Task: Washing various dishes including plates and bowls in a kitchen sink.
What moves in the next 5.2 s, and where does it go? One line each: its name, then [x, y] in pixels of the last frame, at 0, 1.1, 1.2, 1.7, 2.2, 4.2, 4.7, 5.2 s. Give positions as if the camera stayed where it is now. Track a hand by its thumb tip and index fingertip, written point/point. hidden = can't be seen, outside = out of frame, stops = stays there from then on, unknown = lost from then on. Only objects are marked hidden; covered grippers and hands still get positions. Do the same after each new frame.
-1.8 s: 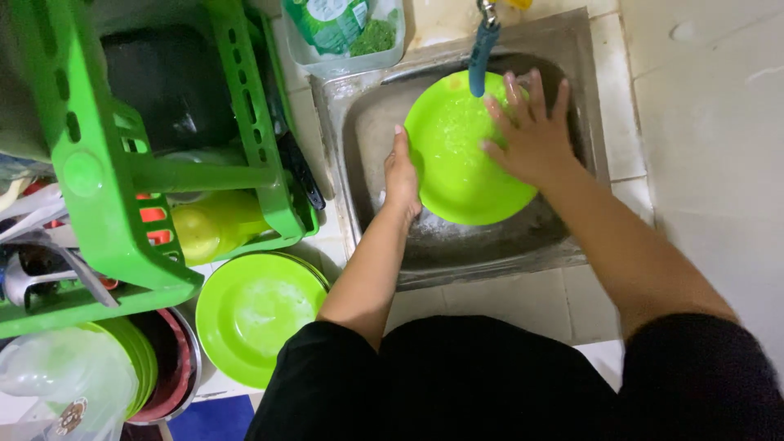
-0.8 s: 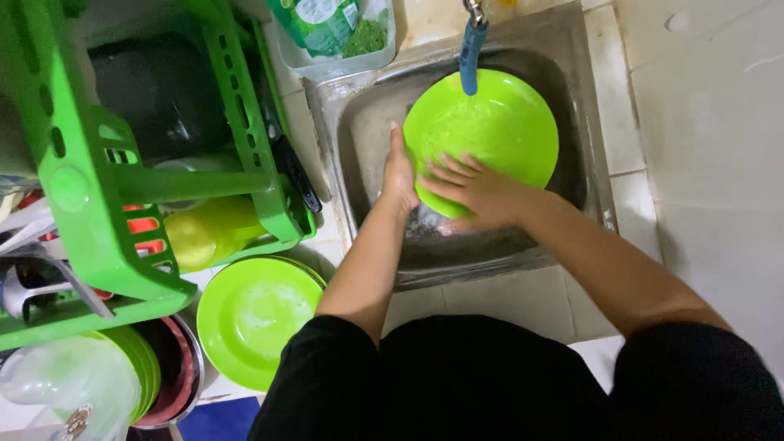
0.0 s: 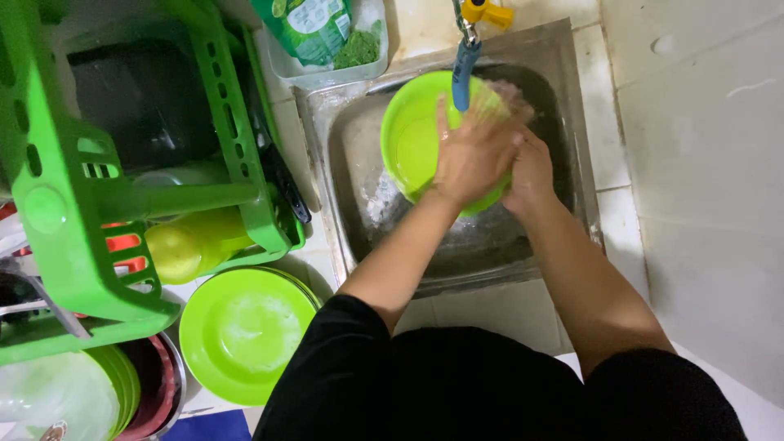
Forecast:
small green plastic plate: [443, 142] [458, 150] [463, 146] [449, 138] [448, 134] hidden hidden hidden
left hand: [496, 131]/[480, 102] [402, 124]/[415, 133] [401, 120]/[417, 129] [379, 114]/[409, 114] [376, 129]/[403, 125] unknown
right hand: [507, 126]/[495, 123] [491, 98]/[493, 88] [456, 103]/[466, 70] [420, 131]/[411, 102] [422, 196]/[408, 175] unknown

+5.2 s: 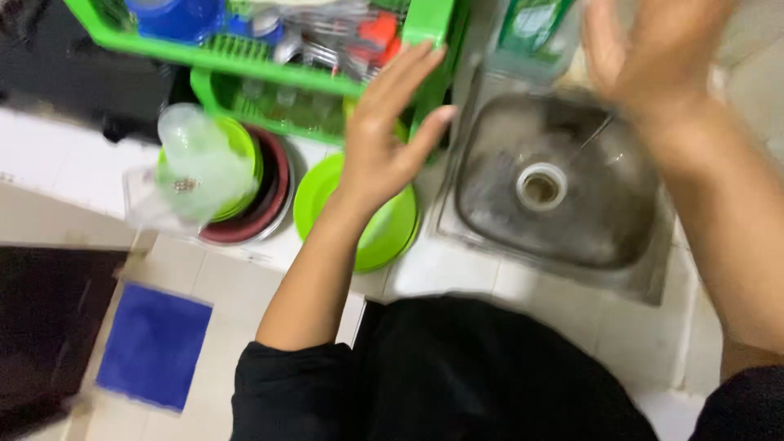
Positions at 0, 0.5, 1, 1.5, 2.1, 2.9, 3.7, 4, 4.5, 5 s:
large green plastic plate: [355, 212] [342, 203] [410, 216] [533, 206] [540, 196] [596, 163] [590, 157] [598, 157] [609, 190] [604, 156]
left hand: [450, 114]/[436, 53] [318, 235]/[280, 218] [383, 248]/[348, 222] [499, 213]/[485, 176] [507, 197]/[496, 162] [553, 133]/[562, 134] [546, 126]/[553, 129] [546, 125]/[551, 132] [576, 127]/[564, 136] [616, 146]/[622, 115]
right hand: [576, 50]/[580, 19] [384, 203]/[396, 182] [448, 223]/[464, 190] [557, 224]/[586, 211] [564, 223]/[589, 224] [635, 178]/[642, 177] [584, 165]/[604, 137] [550, 176]/[555, 144] [637, 186]/[640, 182] [648, 160]/[644, 155]

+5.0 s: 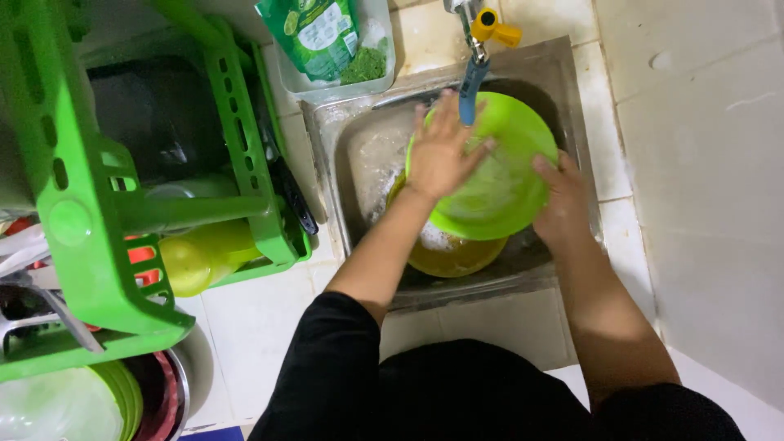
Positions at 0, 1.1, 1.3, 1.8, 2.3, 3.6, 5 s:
large green plastic plate: [483, 165] [463, 155] [462, 143] [458, 139] [462, 138] [461, 140] [516, 157]
left hand: [492, 143]/[482, 99] [411, 120]/[428, 130] [402, 117]/[420, 127] [393, 123]/[410, 121] [397, 124]/[410, 121] [390, 129]/[409, 122] [441, 128]/[456, 136]
right hand: [533, 157]/[528, 146] [507, 110]/[506, 113] [433, 125]/[445, 87] [450, 112]/[453, 79] [424, 149]/[411, 125] [436, 127]/[439, 88] [542, 133]/[564, 105]

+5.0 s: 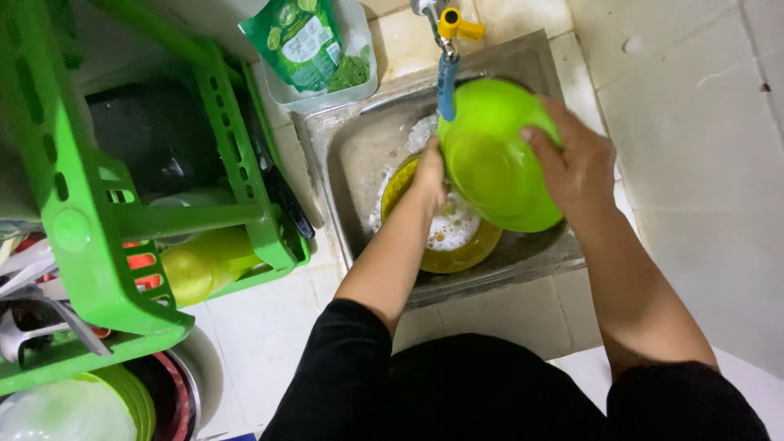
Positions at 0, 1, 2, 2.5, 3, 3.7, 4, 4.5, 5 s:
large green plastic plate: [505, 156] [470, 166] [489, 153] [475, 167] [457, 162] [456, 164] [469, 160] [508, 165] [456, 152]
left hand: [430, 132]/[446, 139] [417, 180]/[422, 145] [473, 180]/[478, 142] [411, 149]/[423, 149] [381, 146]/[410, 148] [383, 148]/[412, 150] [384, 146]/[417, 146] [426, 137]/[443, 140] [393, 142]/[412, 137]
right hand: [525, 131]/[544, 101] [429, 147]/[422, 102] [542, 149]/[539, 144] [462, 141]/[486, 93] [474, 192]/[463, 146] [453, 161]/[457, 115] [418, 215]/[403, 170] [537, 162]/[543, 158] [414, 155]/[408, 127]

